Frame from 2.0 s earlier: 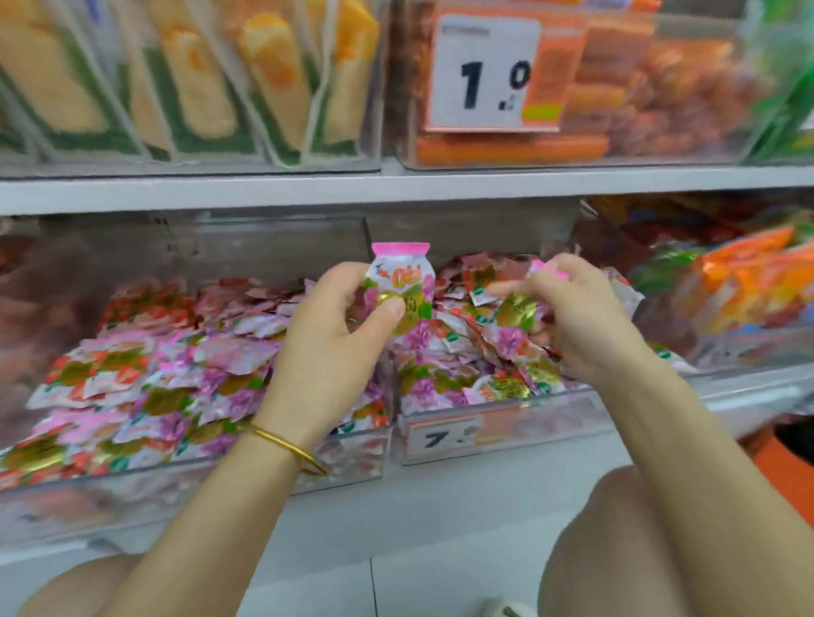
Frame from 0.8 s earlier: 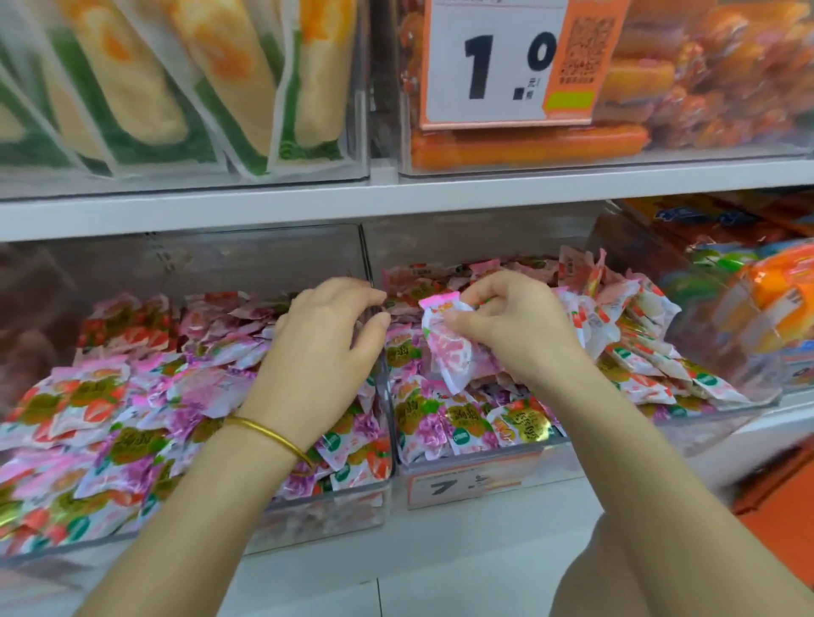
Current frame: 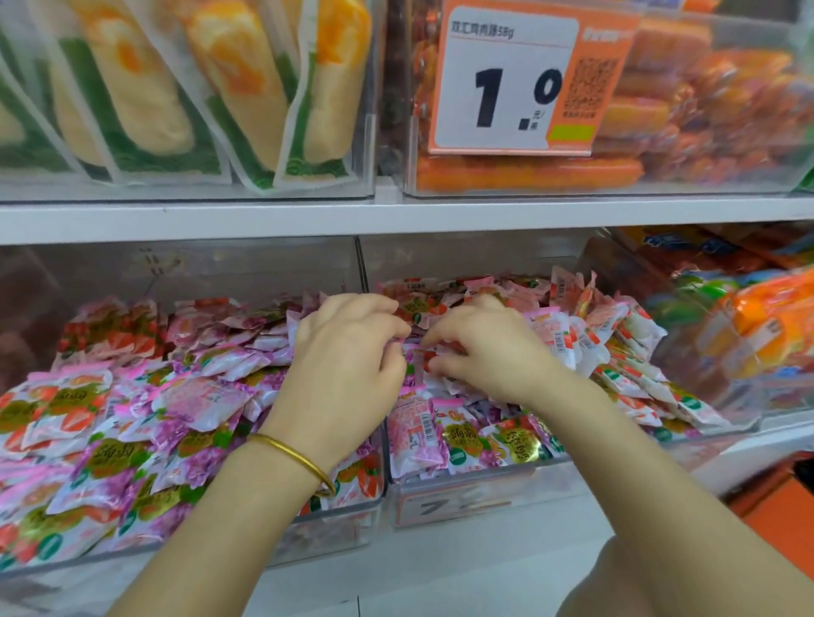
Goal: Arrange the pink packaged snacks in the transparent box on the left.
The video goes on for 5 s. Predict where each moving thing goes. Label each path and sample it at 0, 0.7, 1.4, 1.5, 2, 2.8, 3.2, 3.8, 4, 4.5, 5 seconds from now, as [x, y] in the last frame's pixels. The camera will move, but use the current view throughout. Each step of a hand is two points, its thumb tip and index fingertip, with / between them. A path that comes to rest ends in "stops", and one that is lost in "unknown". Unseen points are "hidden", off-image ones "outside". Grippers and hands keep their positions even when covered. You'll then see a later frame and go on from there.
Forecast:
pink strawberry jelly pouch: hidden [442, 379] [441, 364] [445, 358] [484, 315] [560, 280] [566, 292] [563, 286] [568, 295] [592, 311] [598, 305]
pink strawberry jelly pouch: hidden hidden hidden hidden hidden [510, 351] [505, 341] [500, 337] [508, 330] [539, 317] [506, 318]
left hand: [392, 335]/[413, 320] [404, 348]/[420, 340] [401, 349]/[418, 345] [401, 348]/[417, 344] [406, 352]/[420, 347] [513, 372]/[485, 356] [512, 378]/[494, 341] [518, 382]/[488, 326] [519, 380]/[502, 313] [567, 348]/[541, 295] [516, 347]/[510, 309]
right hand: [426, 359]/[417, 346] [434, 405]/[412, 352] [457, 357]/[452, 356] [469, 347]/[462, 350] [508, 310]/[503, 320] [575, 290]/[577, 306] [575, 297]/[588, 299] [572, 312]/[593, 301] [590, 310]/[587, 274] [581, 318]/[587, 296] [585, 291]/[583, 292]

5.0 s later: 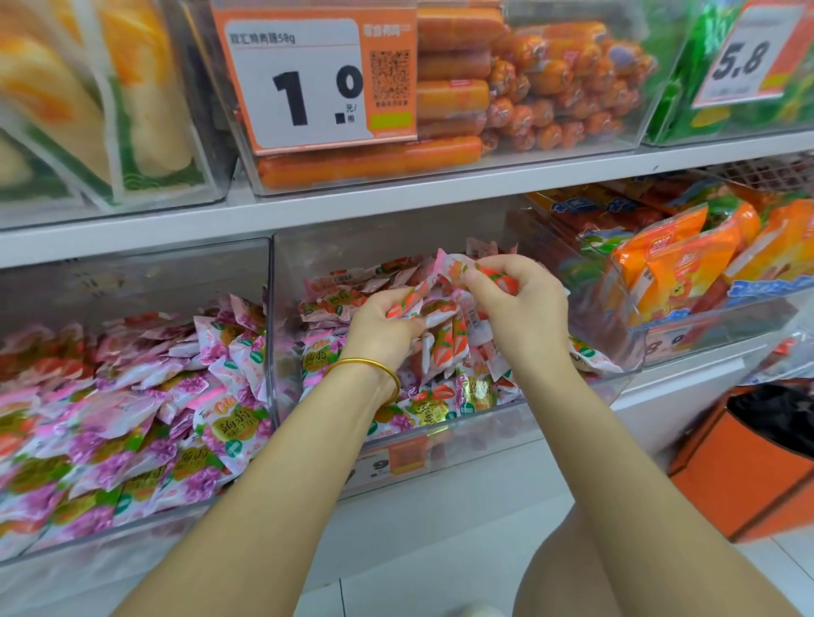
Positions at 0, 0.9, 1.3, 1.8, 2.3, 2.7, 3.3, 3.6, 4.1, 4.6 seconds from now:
pink strawberry jelly pouch: [477, 275] [391, 307] [126, 359] [25, 336] [57, 349] hidden hidden hidden hidden hidden
pink strawberry jelly pouch: [415, 298] [288, 293] outside outside outside outside outside outside outside outside
pink strawberry jelly pouch: hidden [322, 268] outside outside outside outside outside outside outside outside
left hand: [424, 324]/[420, 289] [338, 330]/[330, 278] outside outside outside outside outside outside outside outside
right hand: [467, 264]/[467, 265] [378, 282]/[373, 297] [100, 342]/[114, 342] outside/[23, 315] [33, 325]/[72, 314] outside/[2, 364] outside outside outside outside/[21, 384]

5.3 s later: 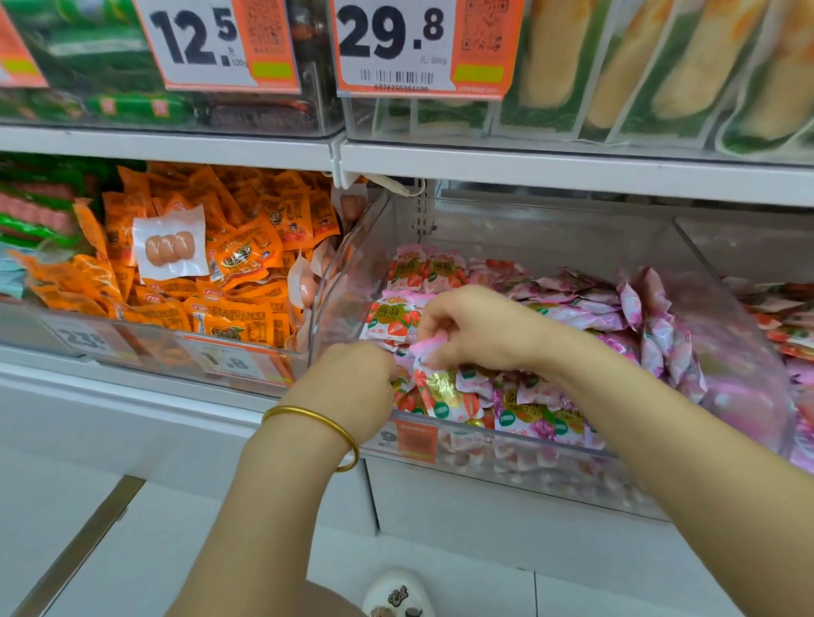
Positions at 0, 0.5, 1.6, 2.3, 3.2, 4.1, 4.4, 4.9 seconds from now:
pink grape jelly pouch: hidden hidden [589, 362] [567, 304] [584, 308] [609, 344] [663, 323] outside
pink grape jelly pouch: hidden hidden hidden hidden [477, 267] [604, 306] [635, 295] outside
pink grape jelly pouch: hidden hidden hidden hidden hidden [485, 327] [512, 310] outside
left hand: [377, 370]/[392, 367] [451, 386]/[446, 361] [482, 390]/[475, 351] [497, 306]/[508, 282] [476, 262]/[464, 261] [496, 353]/[481, 325] [505, 304]/[501, 275] [794, 314]/outside
right hand: [424, 363]/[420, 339] [452, 327]/[444, 320] [574, 387]/[544, 376] [544, 295]/[553, 271] [554, 296]/[554, 279] [572, 309]/[575, 290] [592, 302]/[597, 297] outside

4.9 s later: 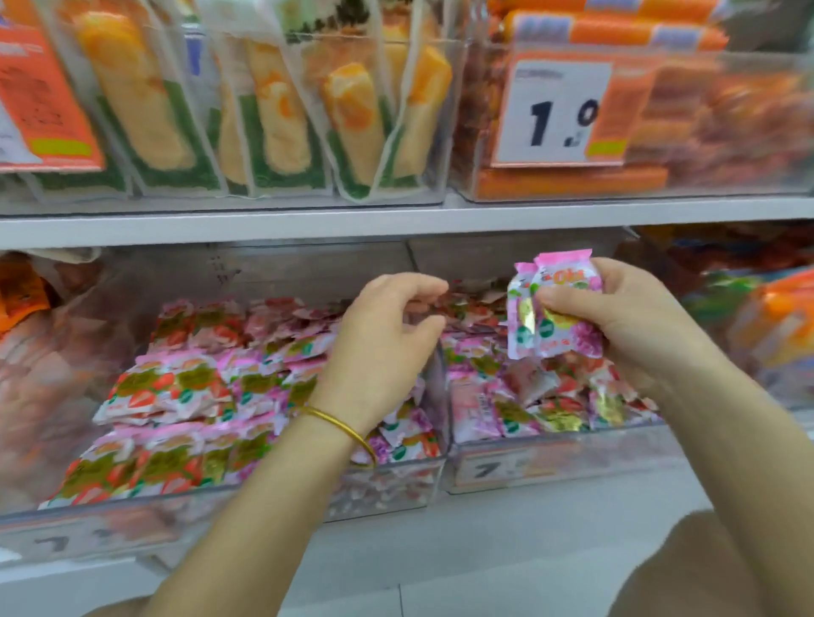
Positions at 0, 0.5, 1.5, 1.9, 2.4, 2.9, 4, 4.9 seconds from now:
pink grape jelly pouch: [568, 305] [496, 330] [474, 341] [482, 349] [491, 359] stops
pink grape jelly pouch: [556, 299] [497, 315] [471, 330] hidden hidden hidden hidden hidden
pink grape jelly pouch: [528, 313] [487, 332] [466, 342] hidden hidden hidden hidden hidden
pink strawberry jelly pouch: hidden hidden hidden hidden hidden [451, 280] [407, 287] [422, 287]
bunch of pink strawberry jelly pouches: hidden hidden hidden hidden hidden hidden [365, 270] [384, 269]
left hand: [433, 316]/[450, 282] [437, 313]/[451, 285] [444, 307]/[453, 278] [442, 308]/[454, 283] [429, 289]/[444, 268] [425, 289]/[440, 273] [389, 273]/[391, 278] [408, 274]/[415, 269]
right hand: [524, 299]/[526, 286] [481, 323]/[515, 324] [469, 326]/[478, 310] [460, 350]/[443, 349] [432, 316]/[432, 295] [467, 267]/[459, 264] [467, 298]/[458, 281] [474, 304]/[457, 294]

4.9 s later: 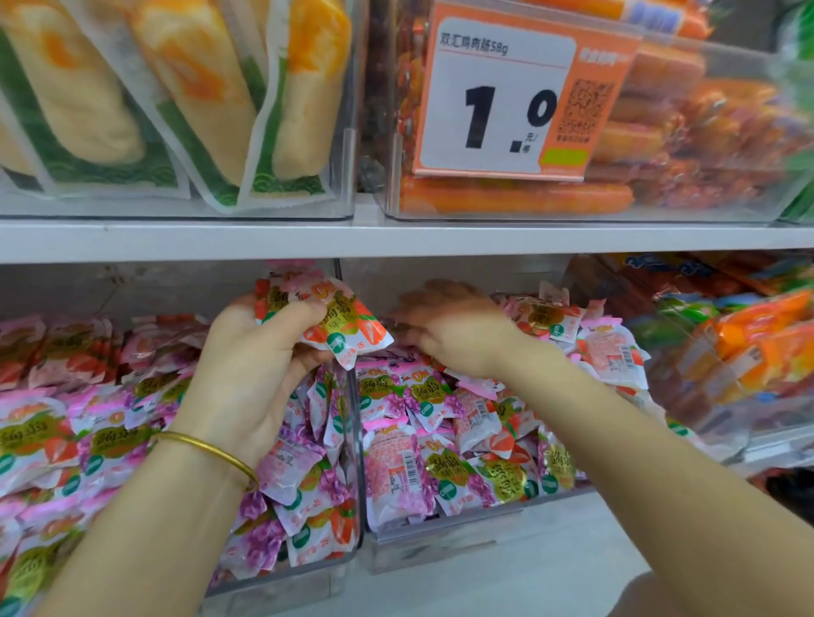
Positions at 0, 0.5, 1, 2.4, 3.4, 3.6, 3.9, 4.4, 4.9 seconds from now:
pink strawberry jelly pouch: [338, 318] [337, 321] [347, 330] [326, 340] [198, 386] [96, 420] [32, 411] [65, 418] [92, 425]
bunch of pink strawberry jelly pouches: [286, 295] [283, 294] [298, 301] [278, 309] [219, 441] [87, 465] [128, 362] [163, 317] [110, 328]
left hand: [321, 301]/[328, 296] [316, 300]/[323, 298] [329, 311]/[345, 300] [312, 321]/[309, 326] [179, 427]/[181, 405] [2, 457]/[46, 447] outside [14, 408]/[42, 377] outside
right hand: [412, 329]/[393, 314] [493, 353]/[487, 335] [466, 357]/[452, 334] [452, 382]/[439, 343] [189, 455]/[191, 427] [47, 480]/[73, 447] [91, 363]/[106, 358] [144, 319]/[168, 307] [66, 330]/[112, 318]

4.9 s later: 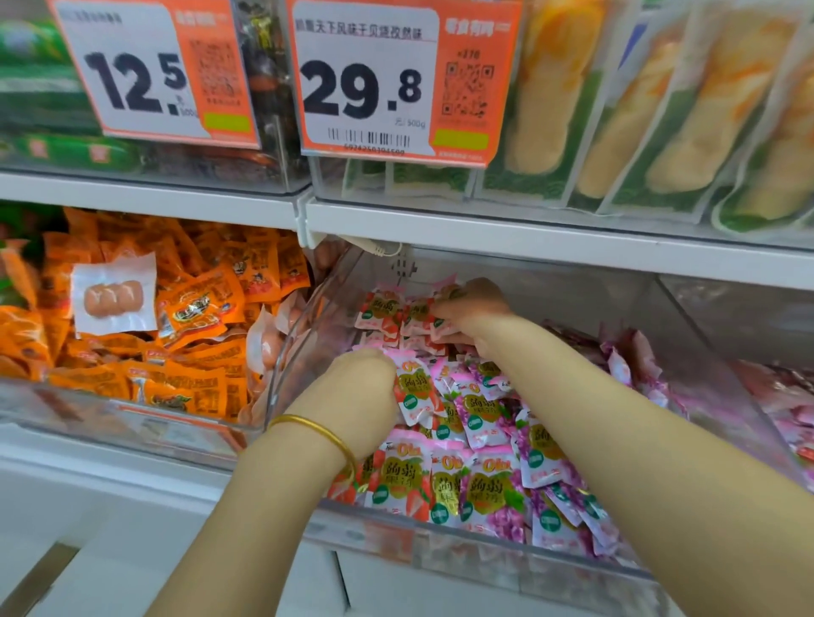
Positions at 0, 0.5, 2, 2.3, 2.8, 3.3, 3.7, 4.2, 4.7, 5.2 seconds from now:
pink strawberry jelly pouch: [411, 385] [419, 388] hidden [390, 380] stops
bunch of pink grape jelly pouches: hidden hidden [505, 371] [545, 345] [604, 389] [745, 385] outside [733, 351] [718, 368] hidden
pink grape jelly pouch: hidden hidden hidden [506, 324] [540, 342] [636, 411] [699, 364] [687, 343] [682, 345] [706, 353]
left hand: [377, 379]/[379, 371] [417, 409]/[428, 375] [437, 381]/[446, 390] [553, 325]/[547, 337] [561, 345]/[568, 329] [692, 397]/[700, 361] [693, 333]/[724, 341] [694, 333]/[683, 306] [690, 335]/[667, 306] [707, 340]/[677, 302]
right hand: [428, 309]/[446, 305] [443, 303]/[453, 288] [509, 361]/[509, 355] [536, 349]/[524, 329] [586, 429]/[587, 310] [732, 380]/[686, 352] outside [708, 337]/[700, 326] [737, 374]/[751, 340] [771, 330]/[742, 324]

